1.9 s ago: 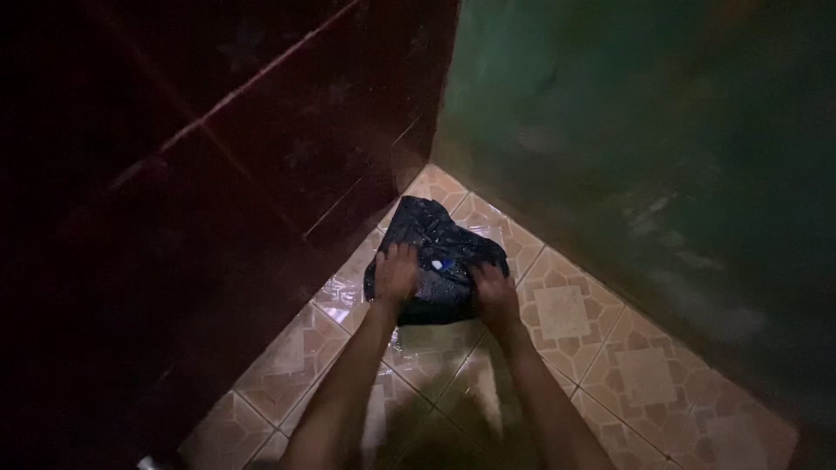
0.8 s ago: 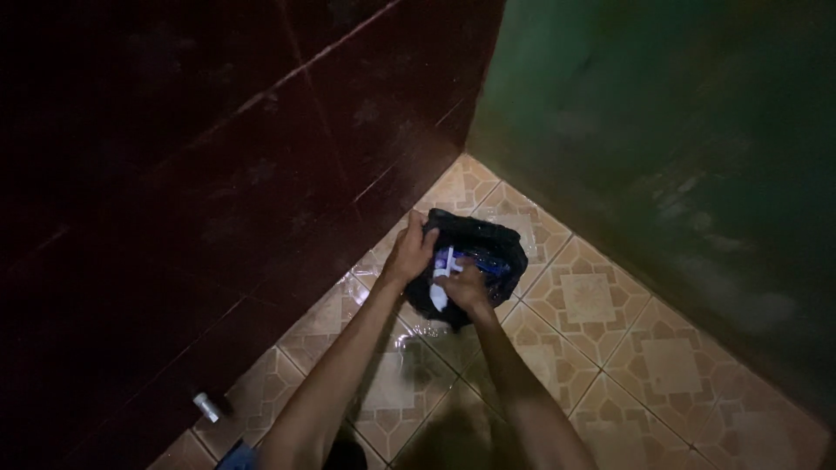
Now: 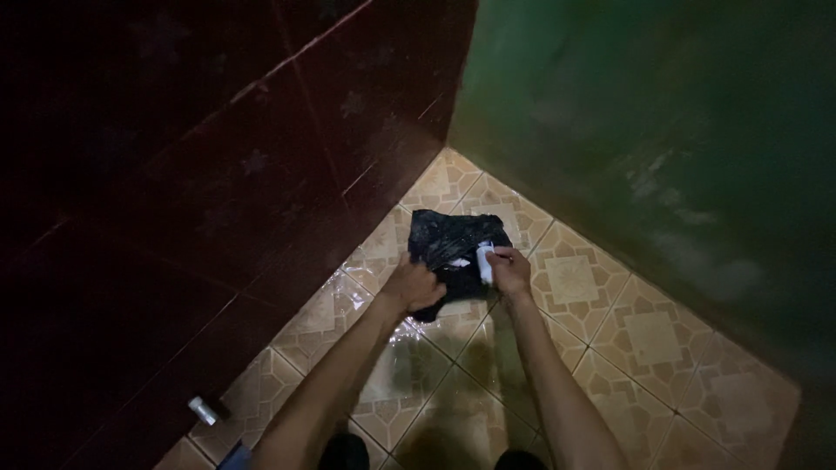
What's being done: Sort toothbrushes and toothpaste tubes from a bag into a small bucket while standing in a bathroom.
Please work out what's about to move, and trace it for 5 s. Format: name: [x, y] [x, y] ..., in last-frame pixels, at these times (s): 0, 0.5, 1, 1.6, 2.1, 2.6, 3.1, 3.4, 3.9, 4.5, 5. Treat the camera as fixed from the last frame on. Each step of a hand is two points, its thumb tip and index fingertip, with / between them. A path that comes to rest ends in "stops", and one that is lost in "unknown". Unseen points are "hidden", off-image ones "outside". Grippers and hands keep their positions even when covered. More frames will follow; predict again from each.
black plastic bag: [452, 255] [444, 264] [437, 275] [318, 403] stops
white and purple toothpaste tube: [485, 264] [494, 248] [483, 259] [466, 260] [447, 205] [238, 217] outside outside outside outside outside
small pale pink tube: hidden hidden [444, 264] [437, 243] [422, 200] [150, 219] outside outside outside outside outside
left hand: [441, 291]/[423, 294] [449, 264]/[446, 266] [428, 263]/[432, 255] [438, 225]/[446, 225] [445, 209]/[430, 181] [175, 242]/[150, 181] outside outside outside unknown
right hand: [488, 253]/[493, 251] [501, 259]/[517, 249] [487, 236]/[499, 222] [474, 221]/[481, 218] [455, 206]/[457, 192] [216, 270]/[234, 191] outside outside outside outside/[6, 122] [602, 317]/[592, 300]

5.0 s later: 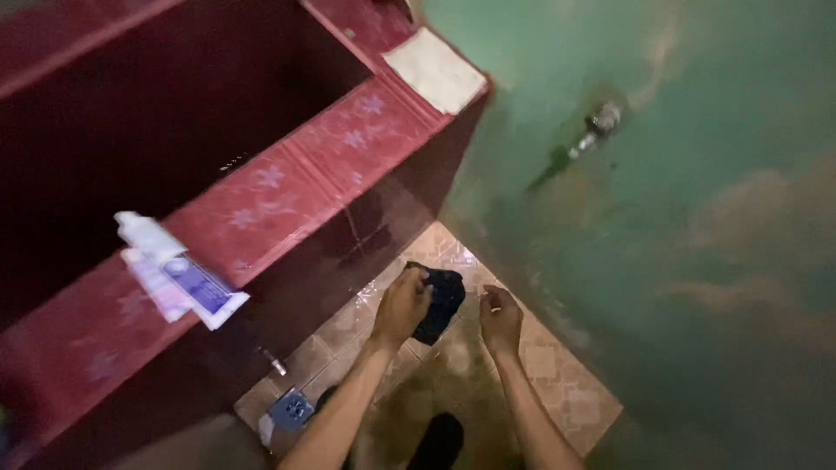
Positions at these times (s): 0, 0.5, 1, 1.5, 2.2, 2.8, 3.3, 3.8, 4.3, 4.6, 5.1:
black plastic bag: [438, 300] [419, 267] [427, 283] [426, 284] [432, 276] [431, 275] [429, 275] [433, 280] [420, 297] stops
pink and green toothbrush pair: hidden hidden hidden hidden [454, 264] [450, 268] [448, 269] [447, 251] [447, 258] [447, 245] [433, 255]
blue razor and toothbrush bunch: hidden hidden hidden hidden [447, 276] [442, 279] [448, 276] [448, 257] [450, 270] [454, 253] [449, 256]
left hand: [429, 288]/[423, 278] [425, 269]/[424, 270] [430, 262]/[436, 255] [426, 256]/[437, 251] [439, 273]/[441, 264] [432, 275]/[437, 267] [432, 277]/[439, 268] [443, 273]/[448, 261] [447, 270]/[452, 264] [447, 256]/[450, 247] [440, 269]/[443, 255]
right hand: [485, 296]/[486, 288] [450, 277]/[448, 277] [450, 273]/[451, 258] [448, 275]/[449, 266] [455, 281]/[458, 279] [452, 285]/[462, 275] [454, 283]/[464, 275] [463, 270]/[469, 270] [453, 261]/[451, 259] [452, 252]/[452, 255] [443, 259]/[442, 255]

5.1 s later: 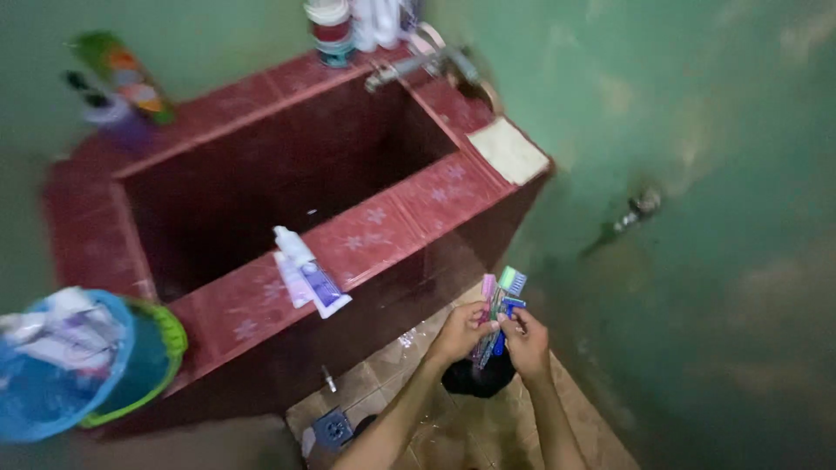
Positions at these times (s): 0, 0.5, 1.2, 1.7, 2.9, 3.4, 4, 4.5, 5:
pink and green toothbrush pair: [491, 311] [313, 302] [249, 297] [269, 307] [276, 297] stops
blue razor and toothbrush bunch: [507, 313] [391, 298] [281, 285] [287, 298] [295, 289] stops
small blue bucket with green handle: [72, 363] [72, 363] [72, 363] [72, 363] [63, 377] [93, 355] [350, 221] [457, 177] [443, 167]
left hand: [497, 325]/[501, 312] [322, 316]/[316, 306] [242, 308]/[234, 309] [256, 312]/[240, 316] outside [53, 398]/[59, 404] [309, 247]/[305, 250] [425, 198]/[423, 206] [411, 200]/[406, 210]
right hand: [501, 316]/[500, 312] [369, 301]/[370, 296] [236, 300]/[249, 294] [243, 306]/[247, 295] [127, 329]/[155, 321] [157, 347]/[173, 337] [399, 232]/[406, 221] [497, 183]/[497, 180] [469, 124]/[481, 114]

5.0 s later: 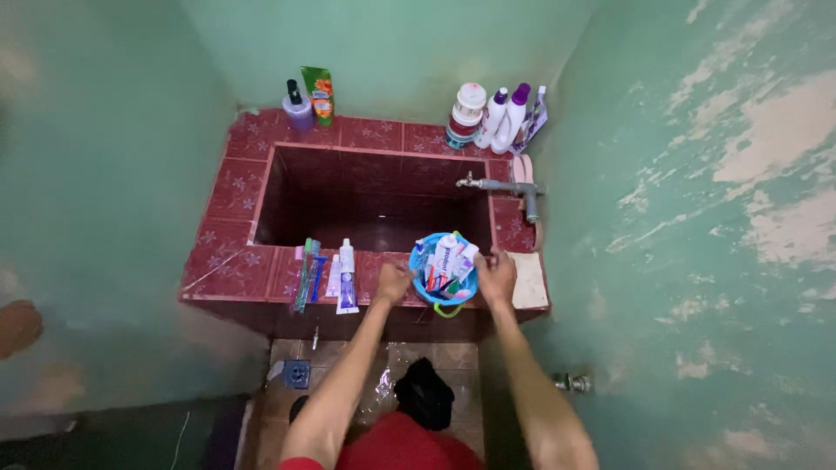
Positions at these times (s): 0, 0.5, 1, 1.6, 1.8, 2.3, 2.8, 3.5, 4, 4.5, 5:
white and green toothpaste tube: [464, 262] [468, 265] [416, 248] [375, 280] [366, 268] [351, 270] [351, 270] [351, 270] [351, 270] [368, 267] [371, 271]
white and red Pepsodent toothpaste tube: [441, 262] [441, 262] [441, 262] [441, 262] [441, 262] [441, 262] [434, 265] [447, 249] [349, 254] [361, 269] [358, 272]
left hand: [416, 273]/[409, 277] [433, 281]/[427, 273] [425, 256]/[416, 229] [384, 281]/[382, 280] [374, 276]/[369, 272] [400, 264]/[392, 260] [423, 281]/[409, 272] [435, 255]/[426, 232] [345, 255]/[347, 248] [353, 266]/[354, 266] [352, 271]/[356, 268]
right hand: [477, 257]/[491, 254] [466, 271]/[479, 253] [437, 236]/[448, 216] [422, 280]/[426, 272] [448, 258]/[450, 256] [445, 253]/[454, 231] [436, 261]/[441, 228] [455, 238]/[464, 226] [377, 261]/[381, 248] [366, 307]/[368, 277] [370, 302]/[370, 277]

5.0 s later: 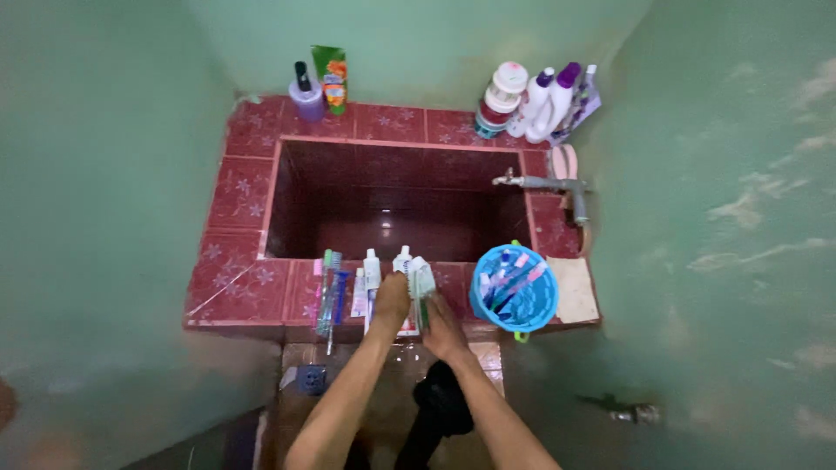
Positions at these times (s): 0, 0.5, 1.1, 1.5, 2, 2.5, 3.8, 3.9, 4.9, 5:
small blue bucket with green handle: [515, 290] [510, 288] [515, 283] [515, 283] [515, 283] [515, 283] [532, 289] stops
toothbrush with pink head cap: [522, 283] [516, 283] [526, 269] [397, 248] [311, 282] [316, 278] [338, 292] stops
left hand: [401, 288]/[405, 284] [487, 282]/[476, 266] [528, 290]/[525, 275] [412, 266]/[401, 257] [306, 277]/[307, 282] [313, 274]/[309, 279] [506, 294]/[498, 280] [507, 293]/[495, 279] [509, 309]/[496, 294] [512, 306]/[496, 284]
right hand: [427, 327]/[424, 297] [530, 269]/[547, 272] [540, 256]/[542, 247] [490, 268]/[495, 258] [468, 301]/[476, 285] [458, 326]/[490, 298] [528, 292]/[532, 287] [526, 290]/[528, 288] [522, 285]/[526, 292] [528, 280]/[534, 287]

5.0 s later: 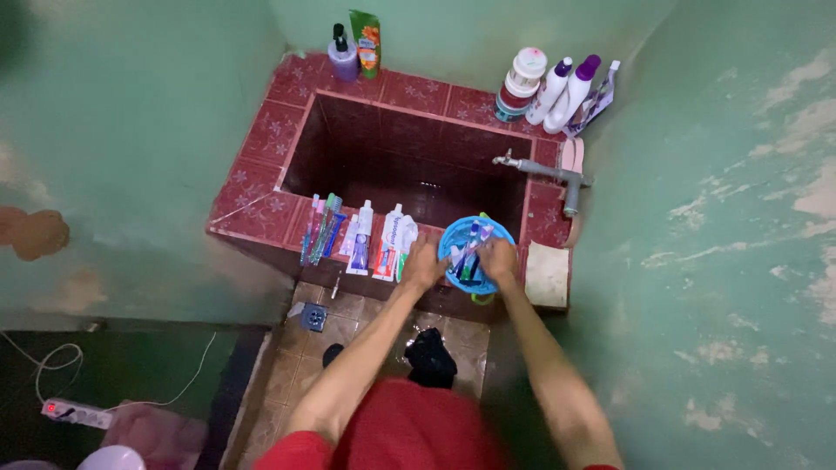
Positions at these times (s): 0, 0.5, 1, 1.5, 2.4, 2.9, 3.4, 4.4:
purple toothbrush: [474, 249] [460, 196] [302, 210] [309, 219] [298, 215] stops
blue and white toothbrush: hidden hidden [459, 227] [459, 227] [471, 241] [478, 227] [342, 181] [307, 203]
left hand: [451, 261]/[442, 239] [457, 221]/[452, 203] [302, 222]/[305, 222] [315, 230]/[308, 229] [456, 247]/[452, 231] [458, 244]/[454, 221] [341, 204]/[339, 198] [310, 219]/[310, 212]
right hand: [480, 246]/[485, 254] [465, 218]/[469, 214] [427, 233]/[438, 225] [446, 272]/[466, 260] [465, 246]/[477, 249] [471, 233]/[478, 239] [375, 203]/[387, 200] [456, 277]/[462, 274]

